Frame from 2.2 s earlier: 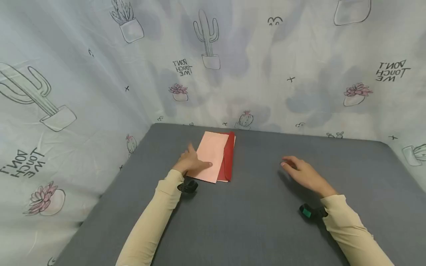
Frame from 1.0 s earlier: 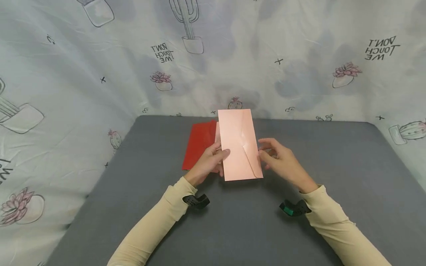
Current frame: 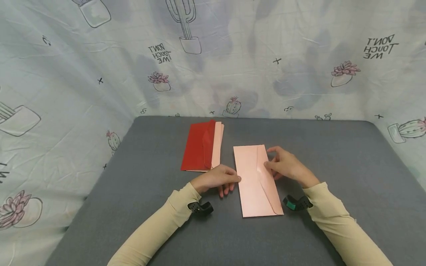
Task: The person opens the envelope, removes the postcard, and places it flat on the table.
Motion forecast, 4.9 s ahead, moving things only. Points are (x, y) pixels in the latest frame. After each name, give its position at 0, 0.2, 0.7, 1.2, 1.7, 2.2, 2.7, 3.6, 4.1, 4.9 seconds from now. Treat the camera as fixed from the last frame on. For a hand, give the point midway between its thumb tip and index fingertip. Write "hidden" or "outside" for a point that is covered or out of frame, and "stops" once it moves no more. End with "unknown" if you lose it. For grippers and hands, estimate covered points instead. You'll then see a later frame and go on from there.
left hand: (236, 185) (234, 186) (242, 182) (246, 195) (246, 195) unknown
right hand: (264, 157) (264, 160) (266, 162) (260, 178) (257, 189) (259, 188) (262, 185) (275, 179) (274, 178) (269, 180)

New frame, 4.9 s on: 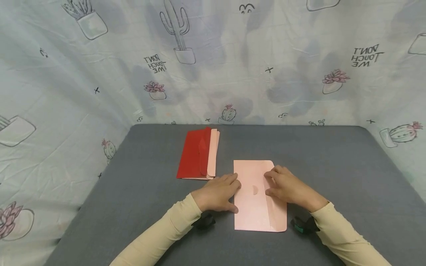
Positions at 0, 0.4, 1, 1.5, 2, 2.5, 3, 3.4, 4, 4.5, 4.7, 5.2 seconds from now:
right hand: (264, 186) (262, 189) (259, 187) (261, 187) (262, 181) (262, 173) (262, 174) (261, 175) (261, 174) (262, 174) stops

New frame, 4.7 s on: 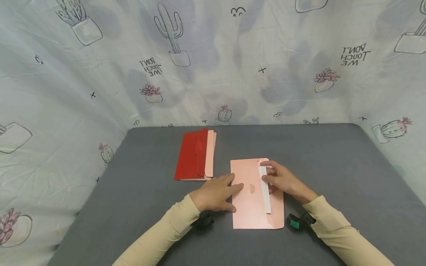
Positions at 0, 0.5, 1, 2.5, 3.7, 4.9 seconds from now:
white postcard: (266, 190) (265, 190) (266, 190) (267, 188) (270, 186) (272, 184)
right hand: (259, 172) (261, 172) (260, 172) (265, 170) (268, 168) (270, 166)

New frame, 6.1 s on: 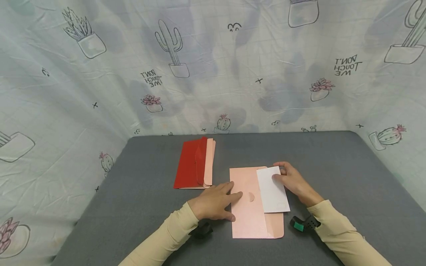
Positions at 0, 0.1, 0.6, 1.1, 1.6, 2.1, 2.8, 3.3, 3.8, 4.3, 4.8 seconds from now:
white postcard: (273, 190) (274, 189) (275, 189) (275, 189) (277, 188) (273, 185) (274, 182) (277, 179) (285, 172) (293, 167) (300, 166)
right hand: (273, 171) (273, 171) (275, 169) (277, 169) (279, 167) (280, 166) (280, 162) (283, 159) (292, 152) (303, 147) (310, 146)

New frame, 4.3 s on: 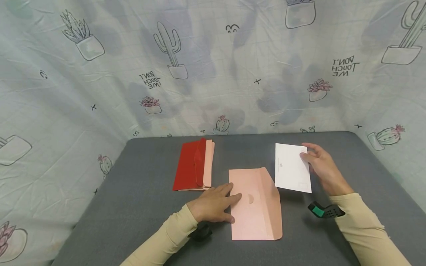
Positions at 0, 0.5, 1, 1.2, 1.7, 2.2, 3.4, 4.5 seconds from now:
white postcard: (292, 168) (299, 166) (306, 166) (307, 166) (310, 167) (311, 168) (312, 170) (313, 173)
right hand: (302, 148) (309, 146) (316, 146) (317, 147) (319, 148) (322, 149) (323, 155) (326, 162)

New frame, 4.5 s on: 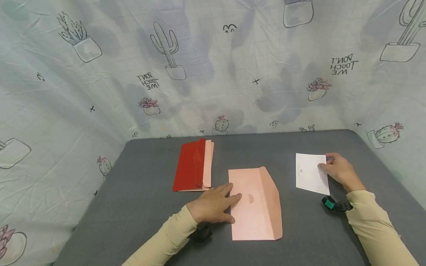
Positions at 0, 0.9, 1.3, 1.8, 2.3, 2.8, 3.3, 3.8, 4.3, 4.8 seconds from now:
right hand: (326, 161) (326, 164) (325, 164) (327, 161) (319, 153) (305, 149) (291, 153) (282, 159) (273, 166) (267, 172)

